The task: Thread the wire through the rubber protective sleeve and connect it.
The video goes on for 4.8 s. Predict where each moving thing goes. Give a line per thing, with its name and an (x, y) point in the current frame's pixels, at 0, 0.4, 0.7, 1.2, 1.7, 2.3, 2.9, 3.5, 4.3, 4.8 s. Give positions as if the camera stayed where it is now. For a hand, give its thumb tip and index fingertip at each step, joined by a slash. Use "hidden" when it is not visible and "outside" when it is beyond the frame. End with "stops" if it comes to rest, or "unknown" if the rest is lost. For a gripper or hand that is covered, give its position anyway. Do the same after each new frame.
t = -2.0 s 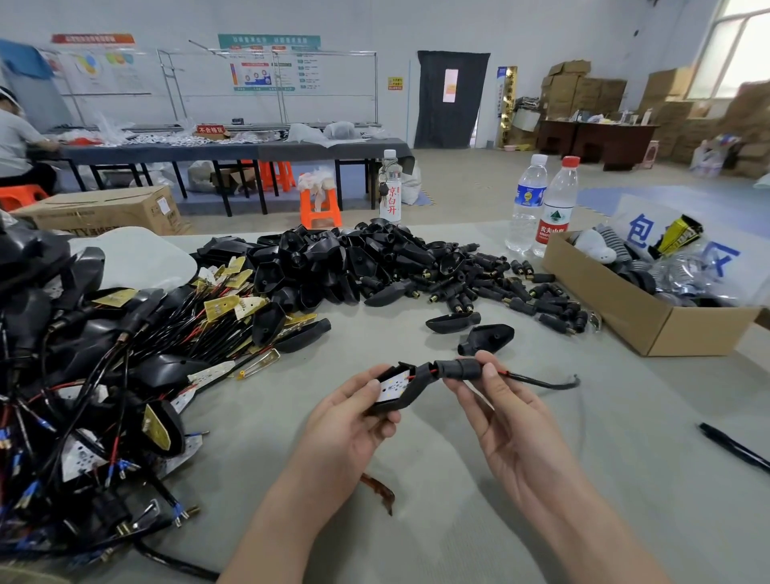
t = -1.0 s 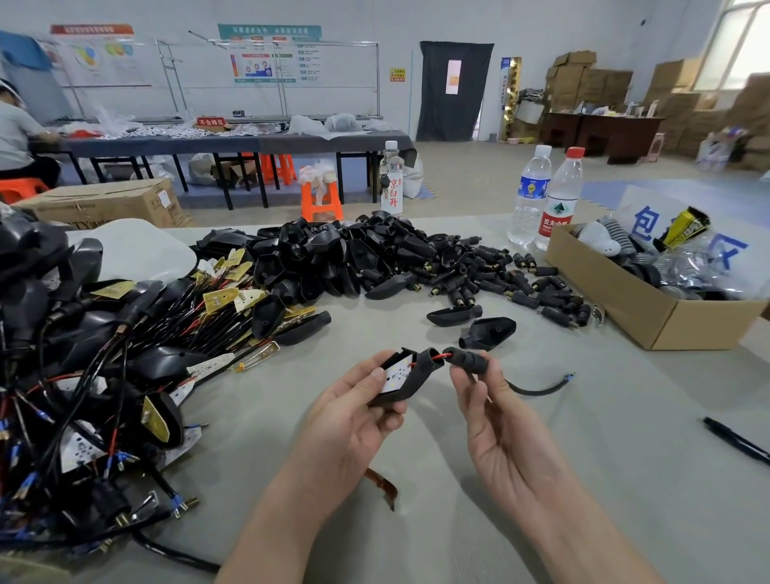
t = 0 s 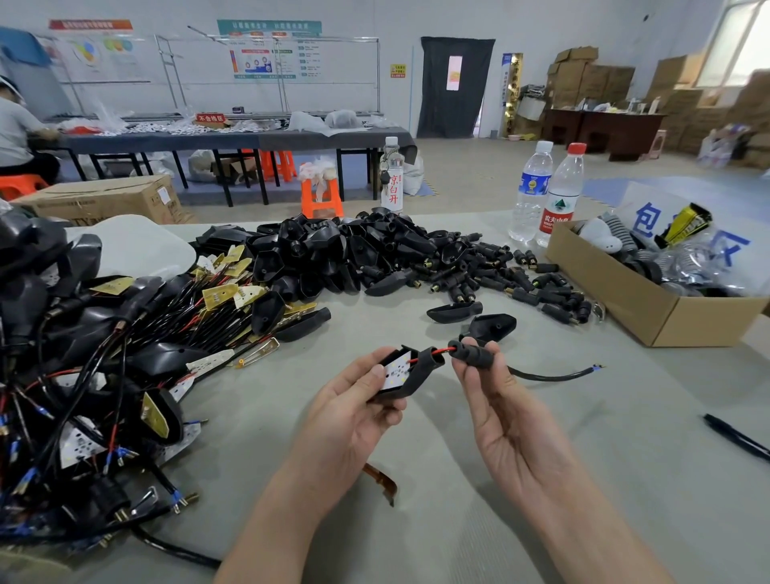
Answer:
black mirror housing with LED board and cable: (403, 371) (395, 375) (392, 379) (387, 377) (388, 374) (385, 383) (393, 376) (390, 372) (400, 373) (397, 378)
black rubber sleeve stem: (472, 354) (470, 360) (461, 367) (453, 368) (455, 366) (452, 379) (451, 364) (461, 363) (469, 362) (463, 368)
left hand: (388, 371)/(406, 356) (371, 369)/(393, 357) (372, 371)/(391, 361) (367, 370)/(386, 359) (367, 366)/(384, 355) (365, 372)/(385, 363) (373, 371)/(394, 360) (375, 370)/(390, 352) (385, 369)/(403, 351) (382, 373)/(399, 358)
right hand: (491, 358)/(474, 345) (502, 359)/(485, 343) (489, 364)/(480, 349) (483, 365)/(472, 354) (481, 366)/(471, 357) (474, 378)/(465, 369) (473, 368)/(461, 359) (482, 352)/(459, 352) (491, 343)/(464, 362) (482, 350)/(466, 369)

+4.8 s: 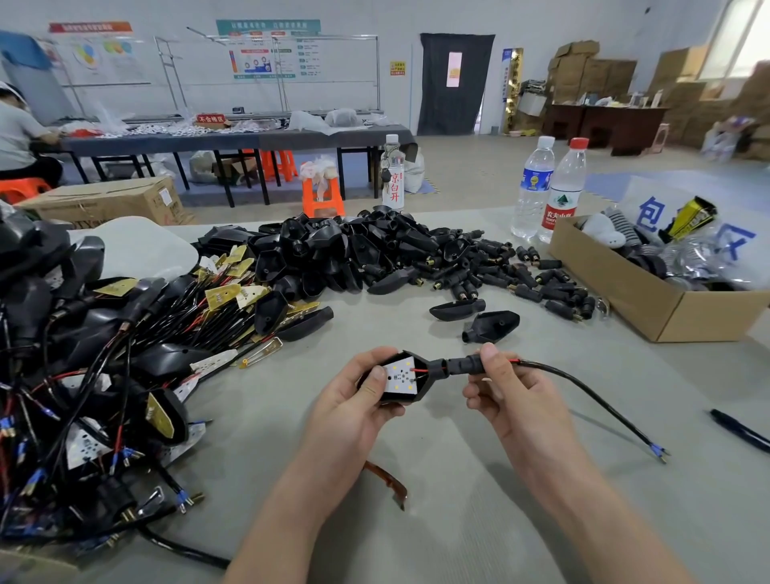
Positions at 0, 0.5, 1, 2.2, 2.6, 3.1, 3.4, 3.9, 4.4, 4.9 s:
black rubber sleeve stem: (467, 365) (462, 369) (457, 374) (451, 380) (464, 371) (460, 369) (458, 371) (457, 363) (465, 364) (468, 350)
left hand: (386, 371)/(403, 356) (380, 370)/(401, 357) (380, 372)/(400, 359) (382, 374)/(406, 364) (397, 377)/(413, 359) (401, 381)/(409, 355) (397, 381)/(408, 360) (397, 376)/(400, 352) (393, 387)/(404, 359) (379, 364)/(407, 358)
right hand: (486, 347)/(469, 367) (485, 351)/(473, 363) (479, 353)/(469, 367) (460, 364)/(450, 377) (483, 353)/(460, 373) (487, 356)/(464, 359) (485, 358)/(460, 360) (490, 351)/(465, 346) (495, 352)/(474, 338) (499, 340)/(478, 333)

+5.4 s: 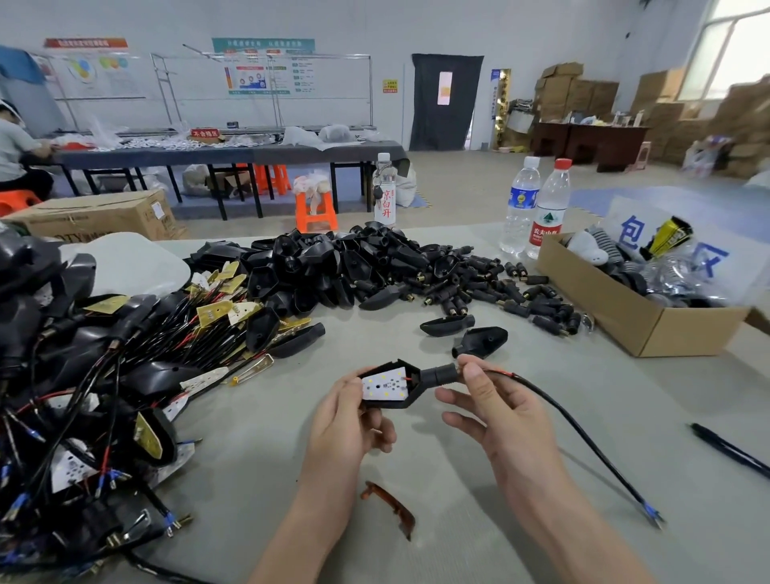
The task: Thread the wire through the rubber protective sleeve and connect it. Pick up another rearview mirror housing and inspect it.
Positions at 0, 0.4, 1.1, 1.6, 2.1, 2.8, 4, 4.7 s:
black mirror housing with LED board and cable: (390, 384) (276, 339) outside outside outside hidden hidden hidden
black rubber sleeve stem: (446, 374) (338, 351) hidden hidden hidden hidden hidden hidden
black plastic mirror housing: (296, 340) (296, 340) (296, 340) (296, 340) (298, 338) (300, 335) (356, 362) (371, 359)
left hand: (355, 377)/(390, 375) (328, 346)/(357, 345) outside outside (159, 335)/(171, 327) (290, 340)/(286, 331) (249, 330)/(269, 328) (197, 321)/(195, 303)
right hand: (471, 368)/(454, 360) (355, 358)/(333, 351) outside (127, 343)/(102, 327) (258, 353)/(241, 340) (356, 324)/(347, 310) (364, 339)/(333, 348) (376, 342)/(355, 336)

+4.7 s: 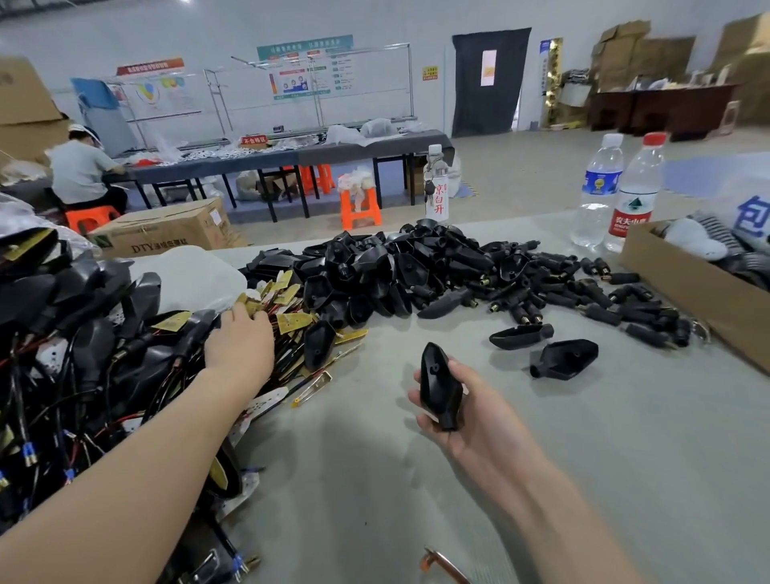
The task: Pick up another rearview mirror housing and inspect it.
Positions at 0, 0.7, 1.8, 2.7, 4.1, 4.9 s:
black plastic mirror housing: (439, 384) (448, 382) (497, 450) (504, 468) (499, 445) (474, 468)
LED board with red and black wire: hidden (296, 158) (370, 404) (374, 410) (317, 421) (319, 409)
left hand: (254, 338)/(252, 319) (288, 165)/(293, 159) (306, 403)/(305, 395) (353, 405)/(368, 402) (375, 412)/(393, 411) (377, 412)/(402, 413)
right hand: (444, 365)/(420, 358) (450, 361)/(430, 351) (499, 397)/(480, 371) (498, 398)/(475, 387) (495, 404)/(467, 376) (468, 418)/(441, 394)

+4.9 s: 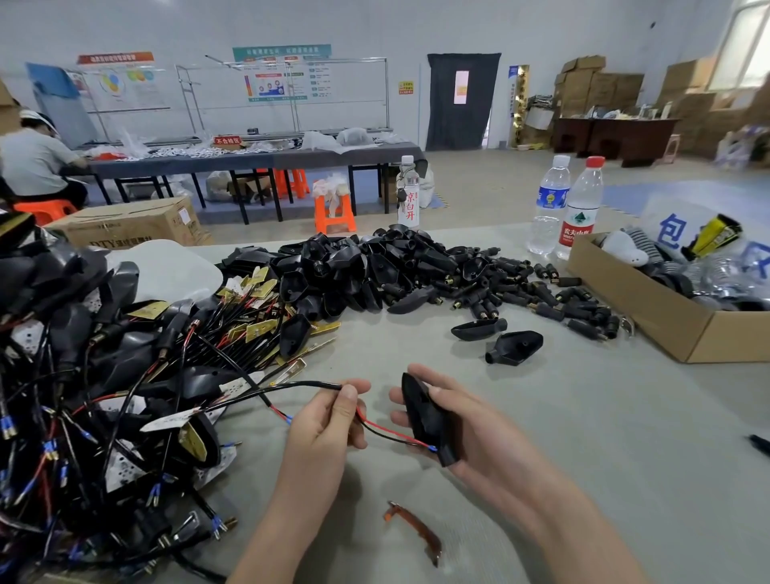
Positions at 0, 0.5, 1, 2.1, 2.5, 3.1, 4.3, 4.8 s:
black plastic mirror housing: (427, 417) (409, 439) (414, 442) (465, 390) (490, 378) (531, 371) (573, 373) (570, 370)
LED board with red and black wire: (295, 384) (327, 386) (335, 395) (458, 355) (481, 356) (529, 382) (537, 411) (523, 408)
left hand: (347, 387)/(370, 388) (388, 408)/(389, 404) (404, 430)/(388, 440) (464, 465)/(442, 483) (463, 474)/(440, 489) (456, 461)/(457, 459) (451, 472)/(448, 474) (424, 462)/(423, 468)
right hand: (427, 391)/(405, 370) (401, 410)/(378, 392) (394, 412)/(377, 394) (451, 372)/(447, 335) (486, 350)/(475, 322) (535, 337)/(530, 318) (586, 347)/(578, 329) (594, 343)/(586, 334)

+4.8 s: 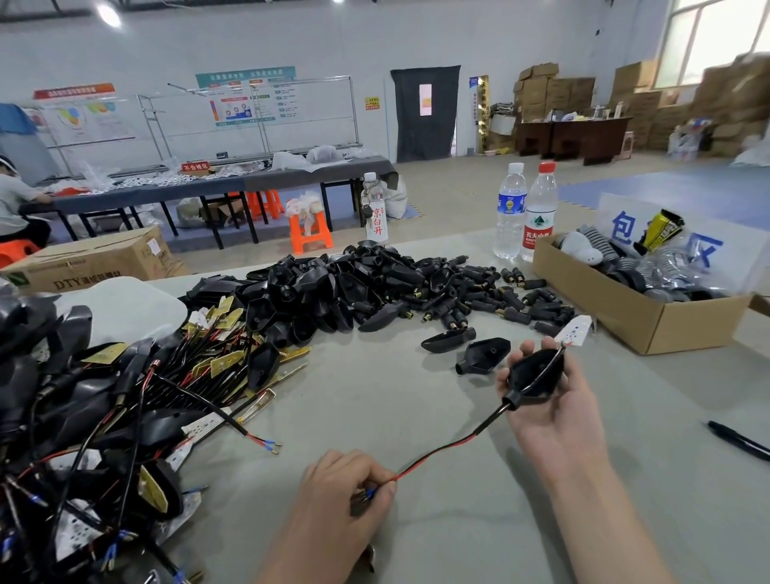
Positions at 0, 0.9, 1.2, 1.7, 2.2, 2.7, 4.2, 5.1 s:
black plastic mirror housing: (534, 376) (531, 375) (524, 372) (521, 377) (553, 369) (546, 378) (494, 382) (452, 392)
LED board with red and black wire: (490, 419) (477, 410) (468, 408) (467, 414) (461, 418) (451, 421) (386, 400) (333, 418)
left hand: (395, 487)/(395, 493) (377, 464)/(382, 476) (366, 459)/(370, 477) (353, 455)/(355, 473) (343, 456)/(345, 473) (332, 447)/(341, 451) (240, 406)/(257, 404) (292, 409)/(321, 411)
right hand: (554, 347)/(545, 338) (560, 345)/(552, 341) (549, 339)/(558, 332) (546, 340)/(535, 325) (581, 359)/(571, 337) (570, 356)/(548, 352) (498, 377)/(507, 359) (449, 387)/(460, 361)

